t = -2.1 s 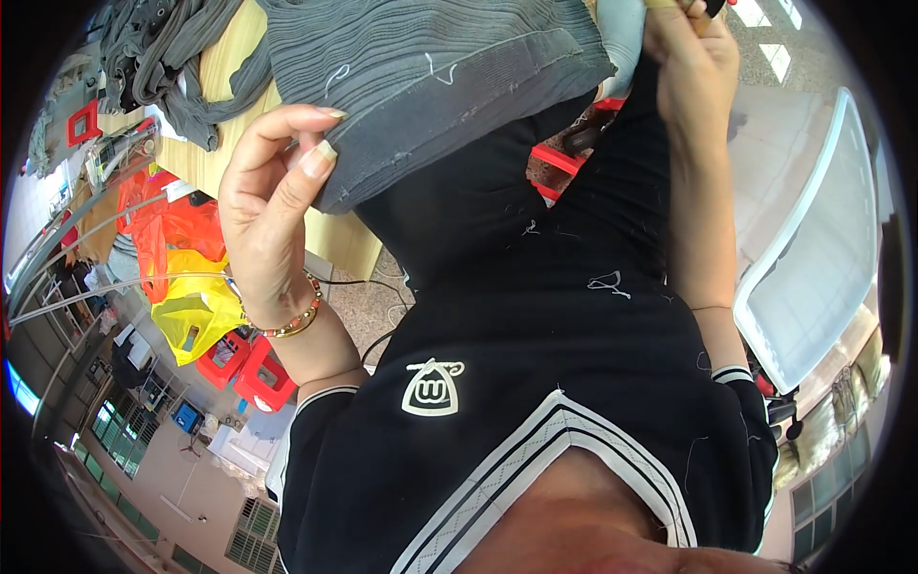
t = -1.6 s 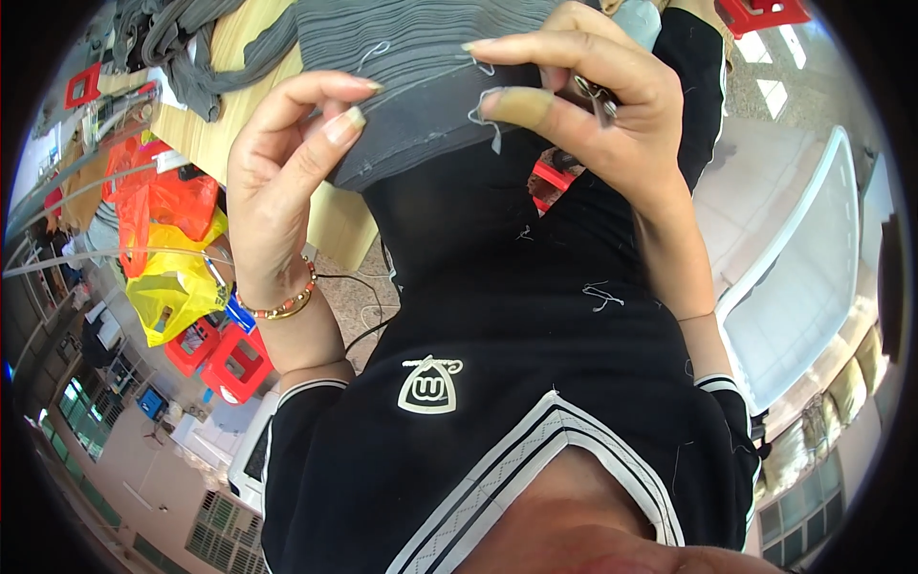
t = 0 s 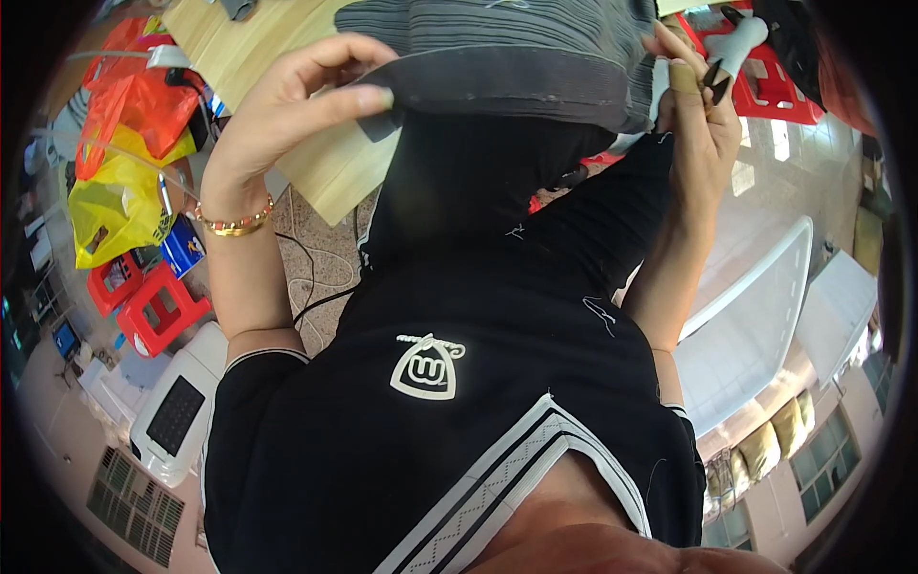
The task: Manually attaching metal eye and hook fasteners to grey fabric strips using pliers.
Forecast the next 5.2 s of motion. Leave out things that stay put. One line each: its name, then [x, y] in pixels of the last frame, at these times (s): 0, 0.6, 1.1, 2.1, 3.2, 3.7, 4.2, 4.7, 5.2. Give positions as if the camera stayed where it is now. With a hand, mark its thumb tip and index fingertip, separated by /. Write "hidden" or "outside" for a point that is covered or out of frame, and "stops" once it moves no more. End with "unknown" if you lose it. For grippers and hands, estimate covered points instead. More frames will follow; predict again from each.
grey ribbed garment with metal fasteners: [509, 50] [567, 19] [558, 3] outside hidden hidden [762, 302] [820, 91] hidden
small metal thread snips: [716, 82] [781, 169] [795, 180] [837, 217] hidden hidden hidden [830, 218] [705, 191]
left hand: [382, 92]/[399, 73] [426, 16]/[446, 16] [369, 55]/[400, 33] [577, 10]/outside unknown
right hand: [683, 69]/[666, 41] [769, 152]/[755, 134] [762, 150]/[749, 137] [812, 170]/[803, 136] unknown

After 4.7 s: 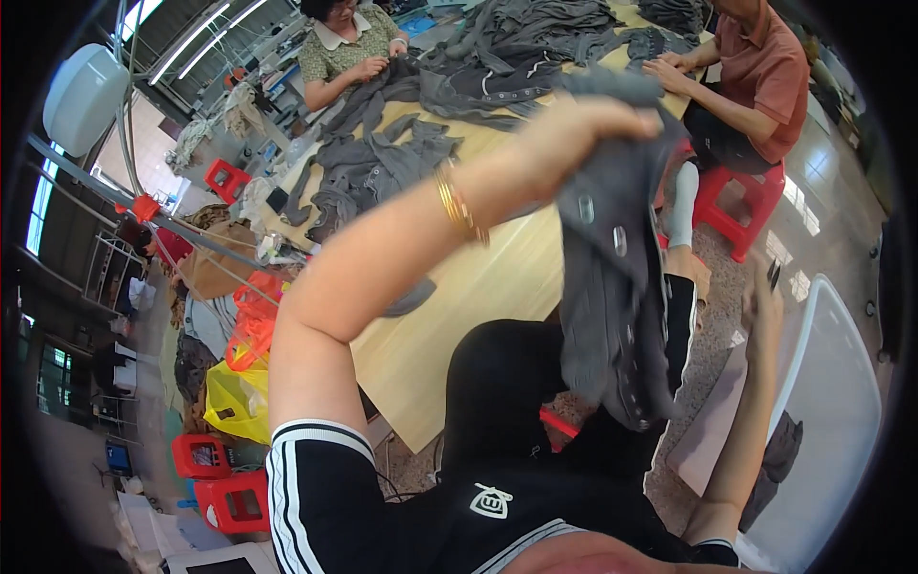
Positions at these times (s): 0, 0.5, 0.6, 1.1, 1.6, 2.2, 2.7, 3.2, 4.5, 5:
grey ribbed garment with metal fasteners: [614, 258] [539, 126] [539, 126] [539, 126] [539, 126] [539, 126] [539, 126] hidden hidden hidden
grey ribbed garment with metal hooks: [387, 165] [387, 165] [387, 165] [406, 184] [410, 177] [455, 216] [424, 260] [461, 244] [511, 325] [494, 304]
small metal thread snips: [773, 277] [691, 357] [696, 353] [697, 355] [693, 361] [622, 307] [485, 264] [684, 132] [688, 291] [646, 314]
left hand: [643, 116]/[652, 107] [473, 149]/[471, 149] [469, 202]/[464, 186] [429, 200]/[425, 199] [407, 153]/[406, 153] [420, 274]/[430, 267] [368, 387]/[387, 382] [335, 301]/[349, 298] [450, 324]/[457, 312] [453, 331]/[464, 329]
right hand: [762, 267]/[751, 254] [681, 351]/[669, 350] [682, 349]/[670, 348] [680, 349]/[669, 350] [681, 352]/[666, 355] [598, 301]/[581, 287] [467, 272]/[467, 264] [629, 146]/[627, 141] [658, 305]/[660, 295] [624, 319]/[625, 308]

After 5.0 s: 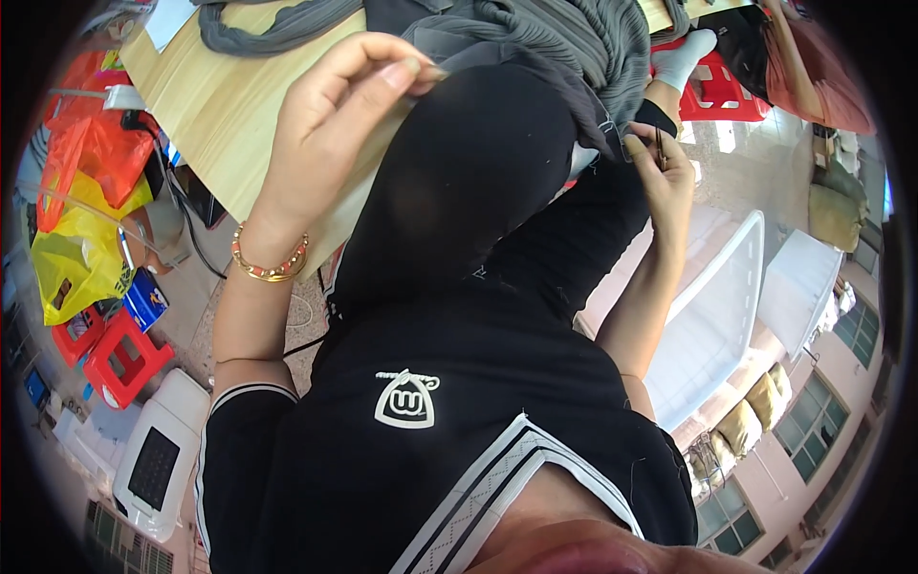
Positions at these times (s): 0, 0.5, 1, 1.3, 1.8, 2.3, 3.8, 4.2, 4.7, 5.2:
grey ribbed garment with metal hooks: [531, 43] [514, 37] [517, 28] [542, 35] [525, 53] [490, 152] [478, 155] [469, 167] [470, 141] [467, 138]
small metal thread snips: [660, 149] [612, 102] [596, 98] [674, 109] [682, 130] [581, 282] [621, 218] [589, 229] [449, 215] [460, 207]
left hand: [404, 69]/[425, 69] [431, 64]/[420, 47] [432, 27]/[447, 5] [396, 33]/outside [349, 100]/[355, 60] [390, 229]/[385, 219] [392, 201]/[383, 189] [374, 198]/[365, 180] [375, 184]/[363, 169] [376, 174]/[364, 158]
right hand: [629, 138]/[632, 125] [578, 98]/[588, 77] [569, 93]/[566, 66] [623, 93]/[626, 82] [633, 98]/[635, 62] [551, 248]/[566, 220] [562, 225]/[608, 152] [532, 241]/[571, 147] [462, 256]/[431, 179] [463, 202]/[495, 184]

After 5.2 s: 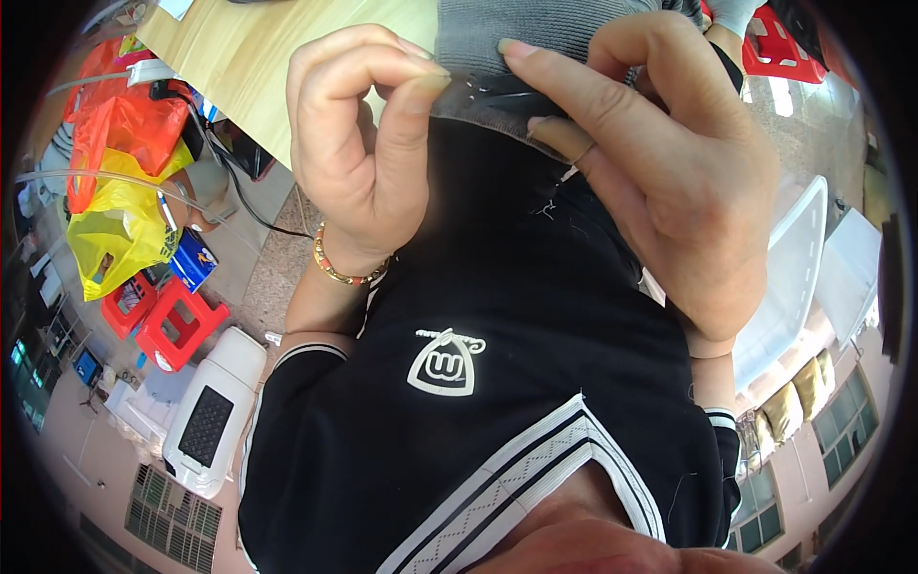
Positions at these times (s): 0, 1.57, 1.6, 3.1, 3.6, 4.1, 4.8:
grey ribbed garment with metal hooks: [538, 32] [603, 93] [604, 92] [566, 63] [555, 58] [551, 80] [545, 77]
small metal thread snips: [538, 102] [669, 146] [670, 148] [599, 119] [581, 118] [687, 87] hidden
left hand: [433, 74]/[417, 56] [552, 129]/[587, 83] [549, 127]/[585, 85] [502, 100]/[510, 75] [494, 89]/[510, 61] [441, 68]/[430, 27] [411, 62]/[404, 22]
right hand: [541, 99]/[579, 74] [647, 158]/[678, 108] [647, 160]/[679, 108] [599, 147]/[616, 88] [595, 143]/[604, 89] [638, 81]/[659, 27] outside

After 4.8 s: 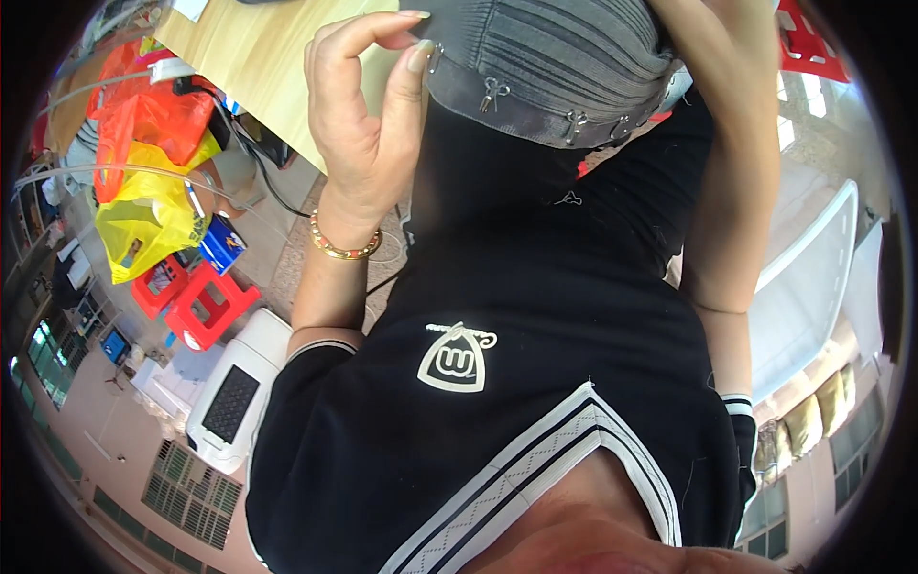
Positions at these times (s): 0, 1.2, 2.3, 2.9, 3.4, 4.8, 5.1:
grey ribbed garment with metal hooks: [545, 65] [557, 48] [580, 69] [597, 52] [613, 64] [554, 54] [550, 51]
small metal thread snips: hidden [563, 107] [669, 136] [699, 151] [676, 147] [600, 125] [673, 109]
left hand: [412, 56]/[399, 17] [498, 112]/[471, 93] [543, 134]/[545, 116] [550, 104]/[589, 109] [574, 158]/[593, 154] [514, 124]/[524, 112] [496, 109]/[498, 93]
right hand: outside [586, 132]/[560, 89] [648, 155]/[676, 102] [674, 170]/[705, 108] [657, 171]/[692, 114] [595, 142]/[622, 98] [633, 116]/[655, 50]

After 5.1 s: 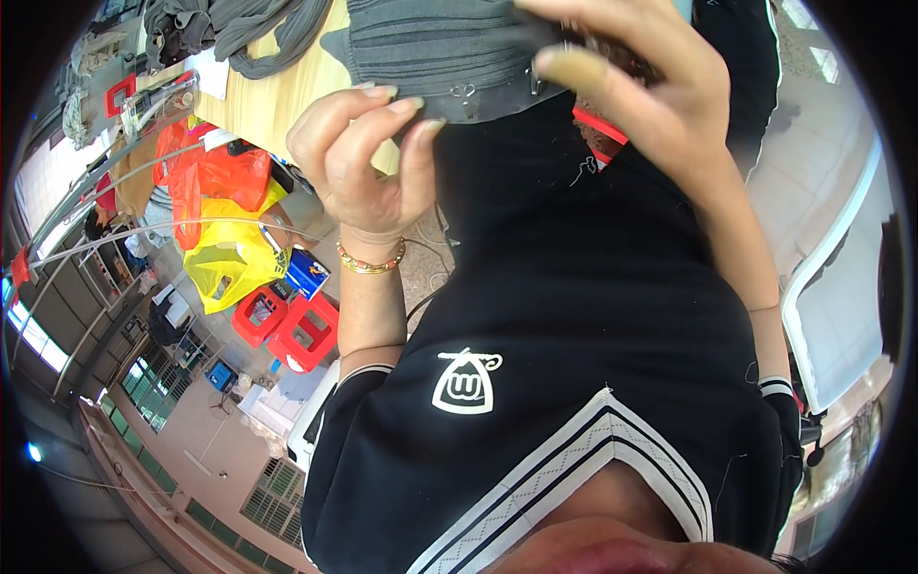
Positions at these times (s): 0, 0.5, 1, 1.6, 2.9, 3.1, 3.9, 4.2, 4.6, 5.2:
grey ribbed garment with metal hooks: [452, 46] [479, 45] [440, 31] [445, 18] outside outside [463, 4] [464, 9] [452, 21] [431, 21]
small metal thread snips: [574, 40] hidden hidden [521, 42] [586, 28] [559, 37] [540, 54] [527, 57] [526, 72] [493, 63]
left hand: [437, 114]/[412, 104] [395, 117]/[373, 113] [357, 116]/[332, 93] [415, 85]/[397, 73] [445, 54]/[441, 40] [441, 64]/[430, 49] [463, 74]/[447, 61] [455, 76]/[444, 64] [429, 80]/[427, 68] [396, 66]/[404, 48]
right hand: [539, 68]/outside outside outside [548, 74]/[485, 4] [590, 65]/outside [580, 76]/outside [549, 92]/[533, 17] [553, 88]/[525, 27] [558, 95]/[508, 19] [519, 85]/[500, 38]

